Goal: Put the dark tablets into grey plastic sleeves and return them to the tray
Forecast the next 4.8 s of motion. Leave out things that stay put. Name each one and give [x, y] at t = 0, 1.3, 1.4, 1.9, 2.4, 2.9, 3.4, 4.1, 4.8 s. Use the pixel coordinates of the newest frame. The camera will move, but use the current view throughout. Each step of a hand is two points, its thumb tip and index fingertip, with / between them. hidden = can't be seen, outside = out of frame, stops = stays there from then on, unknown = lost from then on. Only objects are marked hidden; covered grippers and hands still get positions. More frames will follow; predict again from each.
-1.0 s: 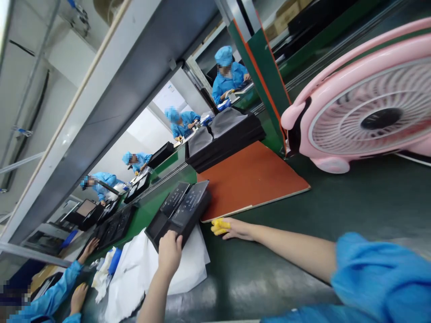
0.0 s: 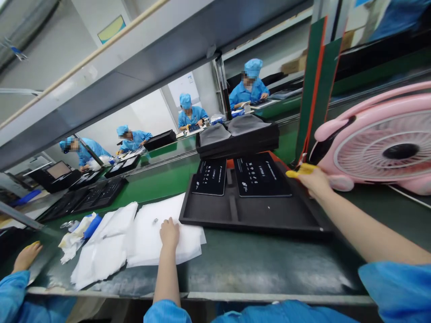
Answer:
dark tablet: [261, 175] [271, 171] [271, 171] [271, 171] [252, 173] [296, 164] [316, 214] [268, 236] [260, 229]
translucent grey plastic sleeve: [164, 231] [189, 232] [207, 249] [225, 252] [224, 247] [220, 244] [207, 259] [185, 225] [196, 220]
left hand: [175, 225]/[172, 221] [203, 229]/[204, 236] [229, 242]/[230, 251] [272, 254]/[264, 248] [260, 253]/[263, 251] [240, 234]/[239, 244] [223, 232]/[221, 247] [214, 244]/[209, 259] [218, 222]/[210, 235]
right hand: [284, 166]/[288, 166] [250, 228]/[245, 221] [255, 225]/[250, 219] [249, 171]/[246, 162] [238, 151]/[243, 151] [276, 157]/[285, 143] [332, 224]/[329, 213] [263, 231]/[259, 226] [259, 224]/[258, 217]

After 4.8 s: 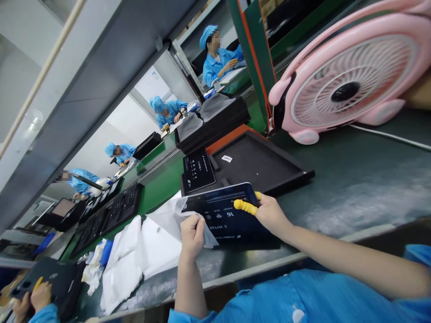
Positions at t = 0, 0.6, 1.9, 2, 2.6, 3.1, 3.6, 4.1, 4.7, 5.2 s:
dark tablet: [226, 217] [207, 225] [221, 218] [223, 218] [256, 199] [247, 161] [252, 162] stops
translucent grey plastic sleeve: [178, 224] [206, 226] [220, 218] [222, 218] [255, 197] [247, 159] [252, 162] stops
translucent grey plastic sleeve: [156, 247] [156, 247] [156, 247] [156, 247] [156, 247] [156, 247] [156, 247] [156, 247] [136, 217] [143, 211]
left hand: [201, 218]/[197, 233] [236, 214]/[232, 206] [196, 215]/[195, 214] [198, 216]/[197, 215] [216, 199]/[214, 198] [220, 166]/[229, 166] [198, 185]/[197, 180] [185, 215]/[183, 215] [174, 216]/[178, 218] [168, 214]/[171, 218]
right hand: [235, 208]/[237, 200] [227, 210]/[231, 213] [233, 190]/[228, 187] [237, 183]/[235, 185] [193, 128]/[194, 130] [285, 268]/[265, 261] [258, 238]/[258, 239] [236, 231]/[235, 232] [191, 158]/[193, 154] [175, 157]/[181, 149]

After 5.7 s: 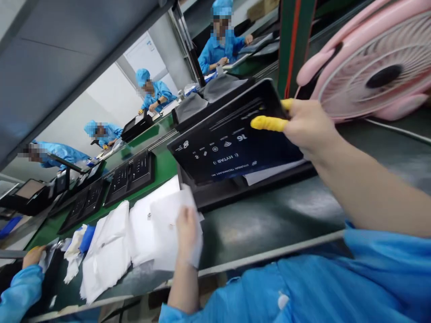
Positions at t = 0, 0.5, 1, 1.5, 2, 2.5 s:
dark tablet: [236, 136] [294, 166] [401, 196] hidden [252, 204] [241, 205]
translucent grey plastic sleeve: [174, 229] [209, 242] [213, 244] [188, 231] [210, 207] [228, 204]
left hand: [189, 208]/[192, 217] [239, 220]/[230, 216] [207, 212]/[207, 221] [195, 216]/[197, 227] [227, 186]/[226, 199] [179, 177]/[176, 184]
right hand: [251, 122]/[255, 117] [316, 159]/[315, 149] [322, 202]/[312, 189] [257, 220]/[255, 215] [226, 192]/[226, 190] [218, 176]/[216, 175]

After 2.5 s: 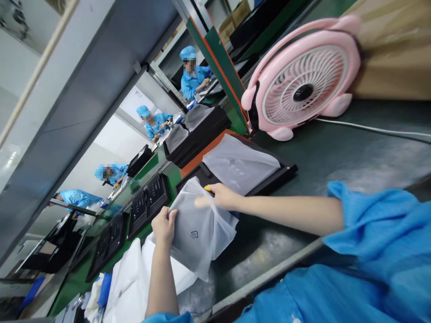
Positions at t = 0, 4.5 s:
dark tablet: [195, 231] [175, 134]
translucent grey plastic sleeve: [200, 229] [174, 136]
black two-compartment tray: [148, 203] [159, 190]
dark tablet: [154, 190] [166, 177]
dark tablet: [139, 206] [151, 190]
left hand: [171, 208]/[170, 215] [174, 184]/[174, 186]
right hand: [197, 203]/[198, 200] [242, 218]/[236, 222]

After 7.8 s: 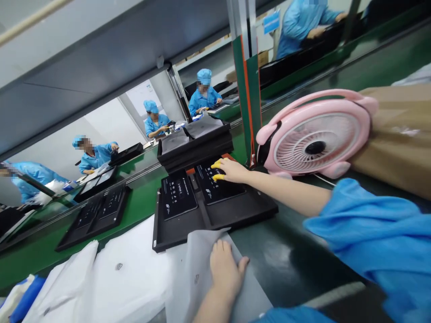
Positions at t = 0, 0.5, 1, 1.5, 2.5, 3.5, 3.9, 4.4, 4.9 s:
dark tablet: [219, 182] [217, 184] [239, 175] [259, 241] [200, 264] [201, 198] [226, 186] [237, 187] [237, 187]
translucent grey plastic sleeve: [209, 283] [209, 257] [201, 283] [197, 289] [199, 266] [202, 197] [226, 186] [237, 187] [237, 187]
left hand: [240, 258]/[232, 252] [226, 251]/[230, 252] [208, 244]/[208, 245] [190, 242]/[191, 255] [250, 237]/[246, 227] [174, 184]/[177, 190] [201, 182]/[205, 186] [159, 229]/[159, 229] [153, 247]/[150, 243]
right hand: [215, 177]/[212, 169] [202, 162]/[206, 161] [222, 140]/[231, 143] [290, 247]/[287, 237] [226, 241]/[230, 251] [256, 195]/[243, 182] [248, 226]/[237, 219] [248, 216]/[239, 212] [188, 198]/[184, 193]

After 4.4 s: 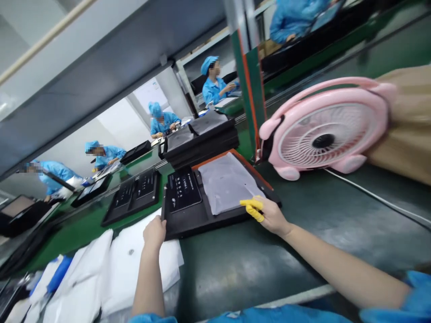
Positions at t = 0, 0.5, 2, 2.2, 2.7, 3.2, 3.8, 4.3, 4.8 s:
dark tablet: [183, 189] [183, 189] [219, 210] [219, 235] [209, 248] [180, 259] [174, 240] [186, 193] [197, 198]
translucent grey plastic sleeve: [138, 260] [138, 260] [173, 272] [168, 271] [158, 270] [181, 260] [176, 241] [186, 193] [197, 198]
left hand: [165, 221]/[165, 221] [160, 236]/[158, 233] [175, 239]/[176, 248] [173, 236]/[174, 244] [195, 257]/[197, 265] [218, 232]/[220, 227] [145, 215]/[143, 229] [166, 186]/[168, 195] [191, 217]/[198, 225]
right hand: [248, 210]/[240, 205] [191, 192]/[189, 187] [239, 205]/[242, 197] [237, 236]/[240, 226] [224, 243]/[226, 237] [203, 239]/[210, 244] [208, 242]/[207, 233] [233, 243]/[227, 253] [245, 272]/[238, 272]

